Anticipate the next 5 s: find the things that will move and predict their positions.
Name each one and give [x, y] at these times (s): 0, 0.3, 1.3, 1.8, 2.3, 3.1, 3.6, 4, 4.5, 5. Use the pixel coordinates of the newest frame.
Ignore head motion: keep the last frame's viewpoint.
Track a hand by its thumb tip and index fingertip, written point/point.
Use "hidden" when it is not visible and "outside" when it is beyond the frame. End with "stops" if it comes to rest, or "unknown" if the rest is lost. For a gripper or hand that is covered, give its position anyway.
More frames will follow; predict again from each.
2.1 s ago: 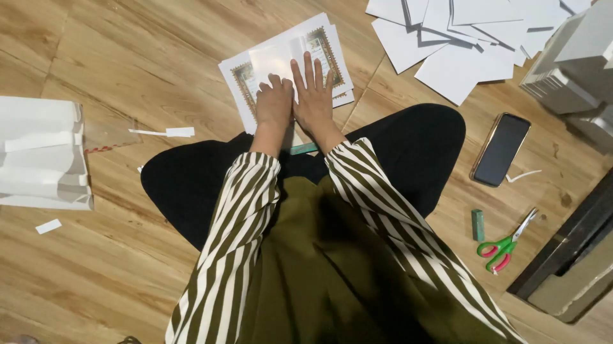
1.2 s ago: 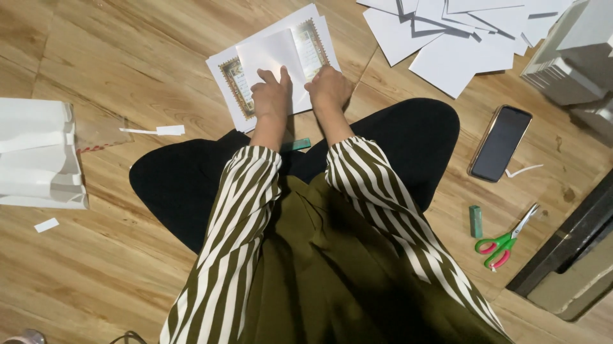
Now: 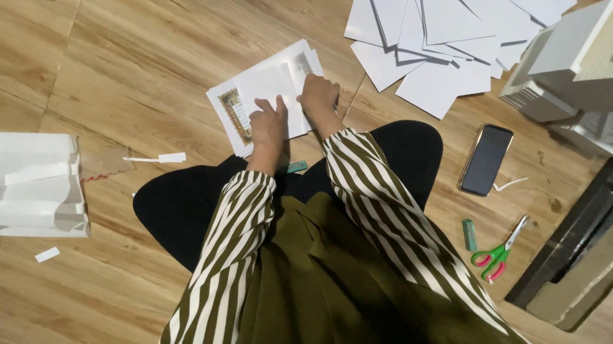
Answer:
white sheet with ornate printed frames: [271, 94] [270, 96] [268, 105] [267, 101] [267, 103] [269, 101] [270, 106] [263, 112] [255, 114] [264, 109]
left hand: [274, 118]/[279, 97] [273, 118]/[277, 101] [261, 147]/[263, 143] [262, 153]/[264, 143] [265, 147]/[266, 145] [265, 143]/[265, 145] [266, 147]/[266, 147] [263, 151]/[264, 138] [288, 105]/[281, 109] [187, 106]/[184, 103]
right hand: [303, 96]/[310, 88] [312, 123]/[319, 115] [289, 166]/[295, 161] [282, 163]/[289, 157] [280, 153]/[287, 149] [437, 106]/[458, 85] [296, 111]/[307, 101] [294, 117]/[295, 115] [299, 119]/[300, 121] [304, 108]/[307, 109]

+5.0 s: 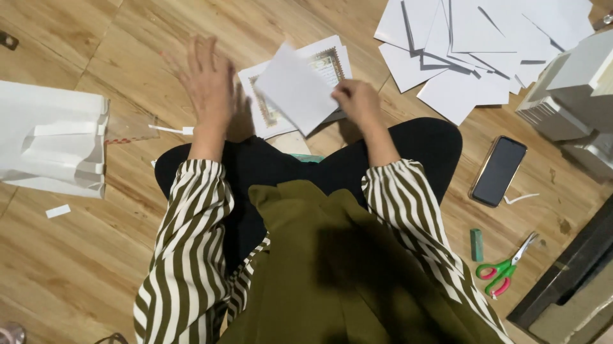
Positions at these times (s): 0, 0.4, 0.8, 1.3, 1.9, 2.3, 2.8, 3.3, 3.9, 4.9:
white sheet with ornate printed frames: [311, 72] [311, 72] [304, 85] [323, 84] [275, 82] [249, 68] [252, 54] stops
left hand: [227, 74]/[227, 68] [261, 128]/[256, 104] [265, 129]/[260, 105] [274, 129]/[274, 109] [278, 111]/[271, 113] [266, 103]/[251, 78] [264, 114]/[257, 85] [271, 115]/[259, 75] stops
right hand: [334, 92]/[336, 93] [367, 66]/[366, 72] [343, 106]/[359, 92] [349, 92]/[351, 92] [289, 119]/[292, 114] [280, 86]/[286, 60] [289, 76]/[295, 50] [287, 76]/[294, 52] [282, 81]/[292, 54] [280, 84]/[290, 54]

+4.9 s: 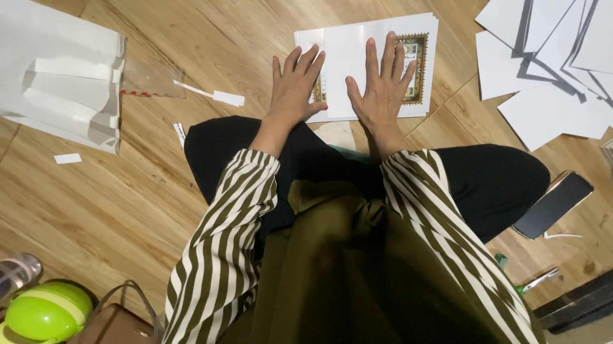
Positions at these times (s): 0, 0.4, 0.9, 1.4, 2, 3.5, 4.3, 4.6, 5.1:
white sheet with ornate printed frames: [354, 72] [355, 73] [353, 72] [353, 71] [354, 70] [355, 73] [587, 34] stops
left hand: [325, 107]/[322, 53] [325, 108]/[322, 53] [325, 108]/[323, 54] [348, 85]/[359, 73] [358, 91]/[373, 65] [353, 111]/[355, 89] [355, 121]/[358, 98] [354, 120]/[358, 99] [349, 95]/[355, 99]
right hand: [347, 74]/[371, 39] [346, 75]/[371, 40] [345, 75]/[370, 40] [355, 75]/[371, 43] [389, 110]/[449, 85] [381, 110]/[399, 95] [424, 89]/[435, 88] [421, 99]/[437, 93] [378, 109]/[383, 102]

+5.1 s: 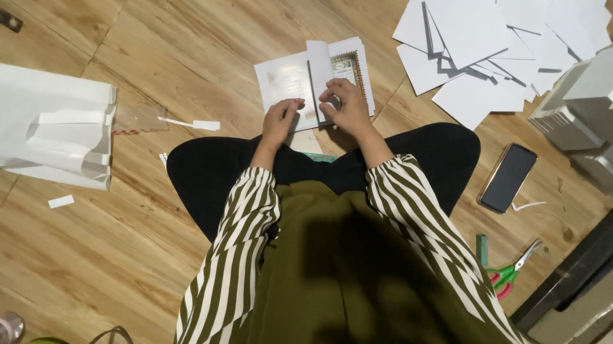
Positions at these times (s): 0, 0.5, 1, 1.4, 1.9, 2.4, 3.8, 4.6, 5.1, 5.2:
white sheet with ornate printed frames: [311, 84] [303, 88] [318, 84] [308, 82] [301, 84] [299, 84] [298, 82] [303, 89] stops
left hand: [296, 98]/[304, 104] [299, 106]/[297, 109] [281, 106]/[278, 86] [280, 114]/[283, 86] [281, 116]/[276, 82] [281, 116]/[275, 77] [281, 117]/[274, 78] [304, 110]/[315, 79] stops
right hand: [321, 105]/[323, 99] [320, 92]/[329, 75] [330, 85]/[343, 76] [309, 86]/[333, 56] [297, 85]/[311, 57] [294, 86]/[308, 58] [292, 88]/[306, 61] [334, 114]/[377, 92] [329, 65]/[373, 40] [328, 54]/[373, 26]

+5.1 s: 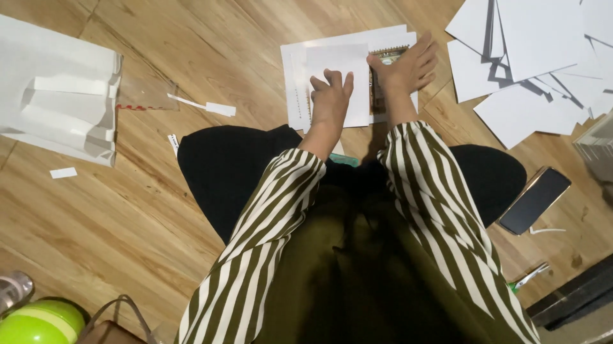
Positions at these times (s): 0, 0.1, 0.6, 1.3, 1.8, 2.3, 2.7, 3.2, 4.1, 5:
white sheet with ornate printed frames: [337, 84] [339, 84] [338, 77] [335, 77] [335, 76] [501, 17] outside stops
white sheet with ornate printed frames: hidden hidden hidden hidden hidden [350, 82] [350, 82] [336, 84] [355, 77] [347, 73]
left hand: [330, 104]/[349, 72] [329, 104]/[349, 73] [329, 101]/[349, 69] [320, 117]/[341, 81] [331, 123]/[329, 91] [341, 123]/[338, 90] [336, 129]/[337, 99] [322, 100]/[316, 112] [318, 109]/[316, 93] [327, 107]/[322, 66]
right hand: [370, 57]/[428, 35] [370, 44]/[431, 18] [369, 114]/[415, 70] [369, 135]/[413, 81] [365, 103]/[372, 98] [450, 68]/[456, 58] [403, 93]/[420, 88] [334, 119]/[325, 116] [360, 76]/[387, 49] [352, 76]/[368, 46]

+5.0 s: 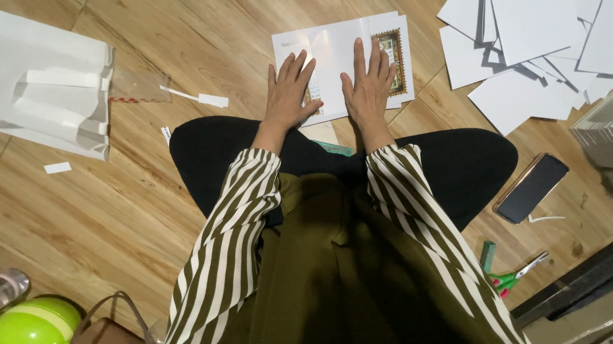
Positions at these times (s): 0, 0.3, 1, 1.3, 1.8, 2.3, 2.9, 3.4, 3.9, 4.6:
left hand: [320, 103]/[314, 61] [320, 103]/[314, 61] [319, 107]/[316, 64] [317, 107]/[314, 65] [315, 106]/[312, 64] [315, 105]/[311, 64] [339, 104]/[349, 83] [343, 91]/[356, 73] [344, 93]/[354, 72] [334, 108]/[346, 80]
right hand: [344, 71]/[358, 41] [344, 71]/[359, 42] [340, 82]/[362, 51] [340, 83]/[356, 52] [339, 82]/[353, 52] [339, 82]/[352, 50] [345, 88]/[356, 56] [373, 101]/[430, 80] [367, 39]/[435, 1] [369, 113]/[409, 65]

